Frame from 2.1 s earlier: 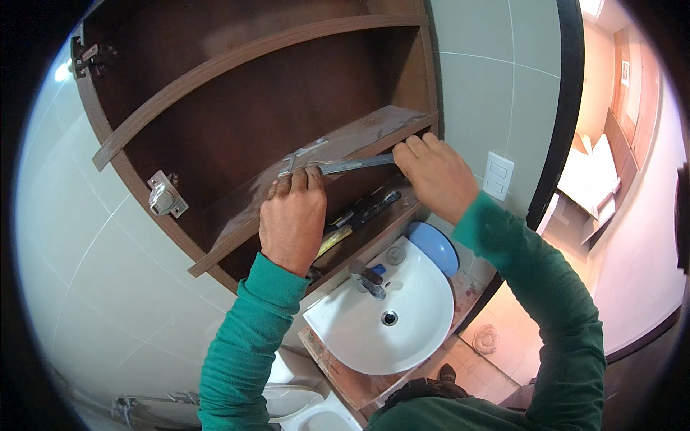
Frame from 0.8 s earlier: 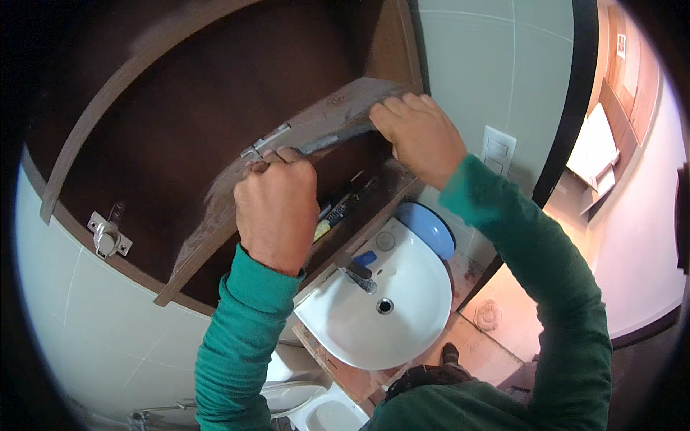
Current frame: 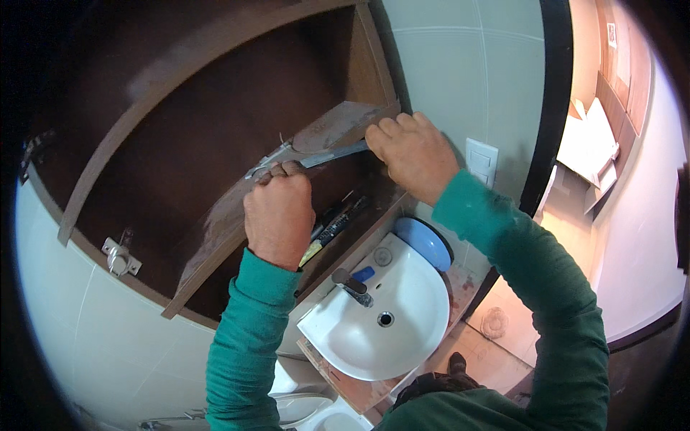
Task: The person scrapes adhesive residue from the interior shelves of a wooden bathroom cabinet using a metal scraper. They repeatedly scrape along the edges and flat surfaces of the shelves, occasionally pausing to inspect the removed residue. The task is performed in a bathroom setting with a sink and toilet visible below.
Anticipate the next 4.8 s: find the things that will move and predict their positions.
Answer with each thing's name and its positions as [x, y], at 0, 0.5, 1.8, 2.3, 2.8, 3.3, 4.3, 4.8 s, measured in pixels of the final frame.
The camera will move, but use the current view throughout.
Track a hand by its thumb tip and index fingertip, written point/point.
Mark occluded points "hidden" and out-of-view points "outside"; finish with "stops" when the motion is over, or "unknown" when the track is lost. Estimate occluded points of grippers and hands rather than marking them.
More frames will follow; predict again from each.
flat metal scraper blade: [332, 154] [323, 146] [342, 135] [358, 129] [355, 127] [354, 123] [329, 172] [330, 152]
left hand: [291, 185]/[286, 178] [293, 189]/[283, 165] [304, 177]/[300, 158] [317, 170]/[315, 142] [315, 171]/[310, 155] [312, 167]/[306, 147] [276, 210]/[274, 175] [276, 204]/[287, 161]
right hand: [379, 147]/[375, 142] [370, 139]/[367, 130] [401, 104]/[389, 141] [417, 112]/[403, 132] [411, 104]/[397, 120] [407, 105]/[393, 125] [387, 153]/[372, 177] [387, 132]/[379, 147]

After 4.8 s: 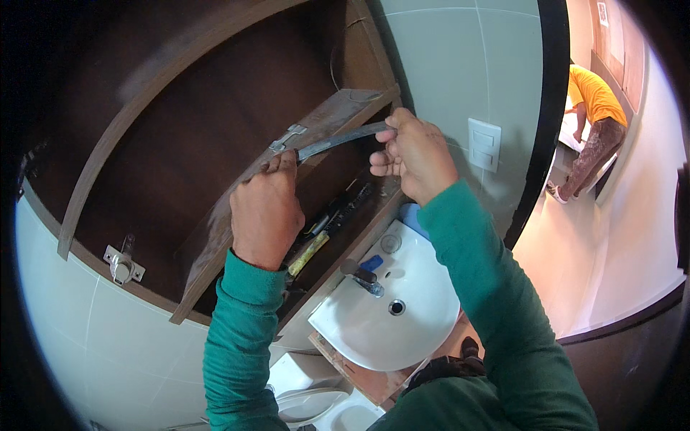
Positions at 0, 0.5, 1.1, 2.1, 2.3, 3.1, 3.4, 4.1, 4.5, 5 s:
flat metal scraper blade: [334, 140] [330, 133] [346, 130] [349, 123] [349, 118] [351, 114] [352, 112] [354, 110] [353, 106] [352, 112]
left hand: [281, 196]/[289, 152] [296, 179]/[302, 137] [302, 163]/[303, 135] [314, 152]/[309, 133] [314, 153]/[315, 124] [315, 152]/[325, 120] [316, 143]/[323, 112] [324, 144]/[328, 127] [319, 141]/[324, 118] [316, 149]/[324, 115]
right hand: [391, 116]/[383, 132] [382, 103]/[377, 120] [391, 109]/[384, 122] [399, 98]/[385, 112] [399, 94]/[386, 108] [396, 89]/[387, 102] [393, 88]/[384, 104] [395, 80]/[386, 95] [392, 80]/[382, 100] [392, 88]/[376, 103]

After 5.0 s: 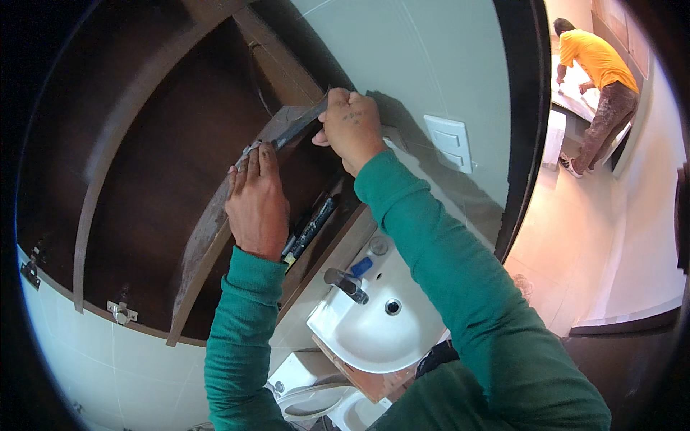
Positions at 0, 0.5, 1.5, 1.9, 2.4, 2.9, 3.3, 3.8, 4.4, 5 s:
flat metal scraper blade: [291, 131] [302, 128] [466, 229] [470, 239] [481, 239] [409, 245] [487, 287] [528, 267] [509, 242] [522, 243]
left hand: [261, 178]/[261, 144] [282, 165]/[273, 138] [286, 108]/[287, 103] [230, 1]/outside [379, 389]/[372, 394] [397, 428]/[393, 429] [387, 400]/[387, 401] [407, 408]/[407, 409] [312, 375]/[302, 374] [249, 205]/[243, 199]
right hand: [332, 93]/[321, 112] [346, 83]/[335, 111] [480, 188]/[487, 206] [484, 190]/[488, 207] [501, 175]/[483, 199] [440, 200]/[437, 206] [512, 213]/[492, 222] [535, 186]/[523, 198] [491, 198]/[494, 210] [498, 225]/[500, 231]

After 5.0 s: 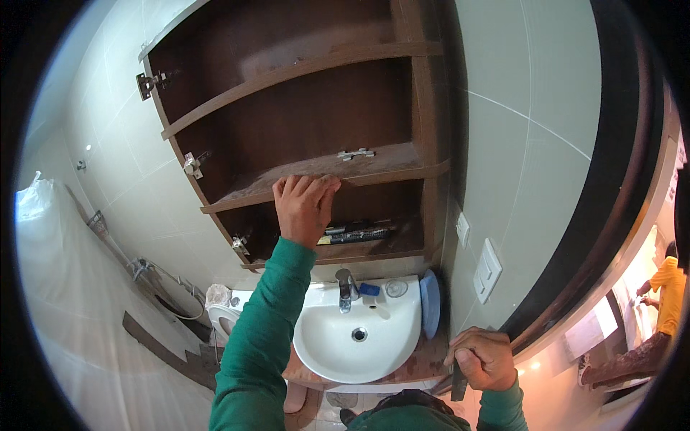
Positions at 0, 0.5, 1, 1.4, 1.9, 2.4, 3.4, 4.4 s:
flat metal scraper blade: [459, 379] [459, 378] [452, 380] [453, 378] [444, 304] [314, 246] [340, 209] [319, 205]
left hand: [334, 186]/[334, 179] [411, 189]/[411, 161] [383, 200]/[388, 164] [287, 205]/[287, 181] [342, 225]/[334, 216] [278, 278]/[275, 276] [317, 261]/[316, 253] [302, 228]/[285, 219]
right hand: [458, 352]/[457, 357] [458, 350]/[456, 353] [468, 344]/[463, 350] [469, 336]/[465, 348] [439, 296]/[433, 265] [358, 224]/[333, 191] [390, 179]/[364, 160] [358, 197]/[352, 167]

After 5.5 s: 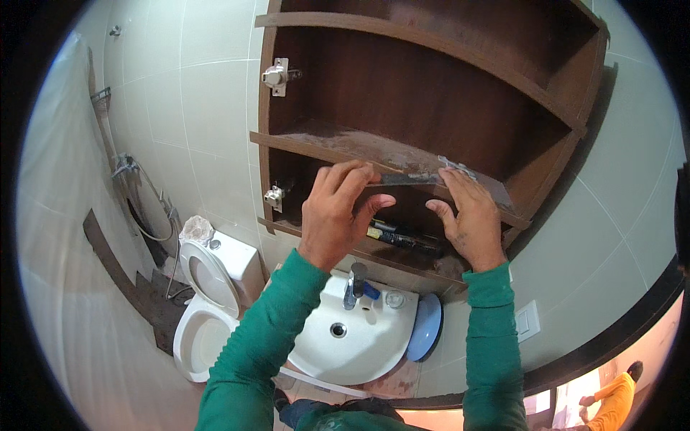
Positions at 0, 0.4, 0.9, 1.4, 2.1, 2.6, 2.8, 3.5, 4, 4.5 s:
flat metal scraper blade: [401, 179] [416, 197] [401, 178] [442, 207] [403, 181] [398, 188] [391, 181] [391, 177] [394, 184] [385, 167]
left hand: [384, 192]/[376, 179] [409, 223]/[402, 201] [386, 192]/[376, 179] [432, 227]/[420, 212] [382, 189]/[373, 182] [387, 204]/[377, 192] [378, 195]/[366, 186] [377, 190]/[366, 180] [378, 199]/[369, 190] [363, 176]/[353, 168]
right hand: [431, 204]/[447, 172] [434, 213]/[444, 175] [416, 214]/[438, 169] [450, 220]/[463, 179] [420, 223]/[440, 171] [413, 223]/[433, 167] [410, 221]/[427, 164] [412, 218]/[428, 163] [413, 228]/[431, 167] [407, 221]/[422, 161]

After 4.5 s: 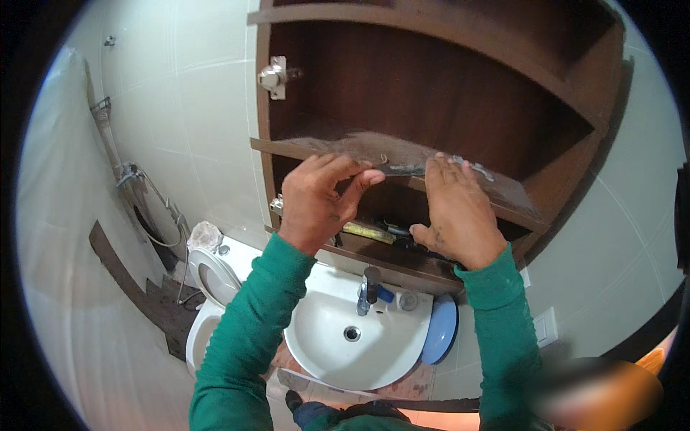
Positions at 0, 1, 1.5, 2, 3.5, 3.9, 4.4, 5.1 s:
flat metal scraper blade: [397, 169] [372, 170] [343, 169] [343, 163] [307, 152] [289, 151] [290, 143] [286, 149]
left hand: [373, 180]/[362, 171] [343, 175]/[335, 170] [313, 181]/[305, 176] [310, 169]/[299, 169] [279, 163]/[271, 157] [263, 163]/[255, 159] [265, 147]/[262, 145] [257, 154]/[251, 151]
right hand: [420, 224]/[435, 161] [404, 224]/[415, 155] [385, 215]/[395, 151] [393, 199]/[396, 155] [354, 171]/[358, 139] [335, 166]/[342, 134] [336, 161]/[349, 132] [327, 164]/[342, 138]

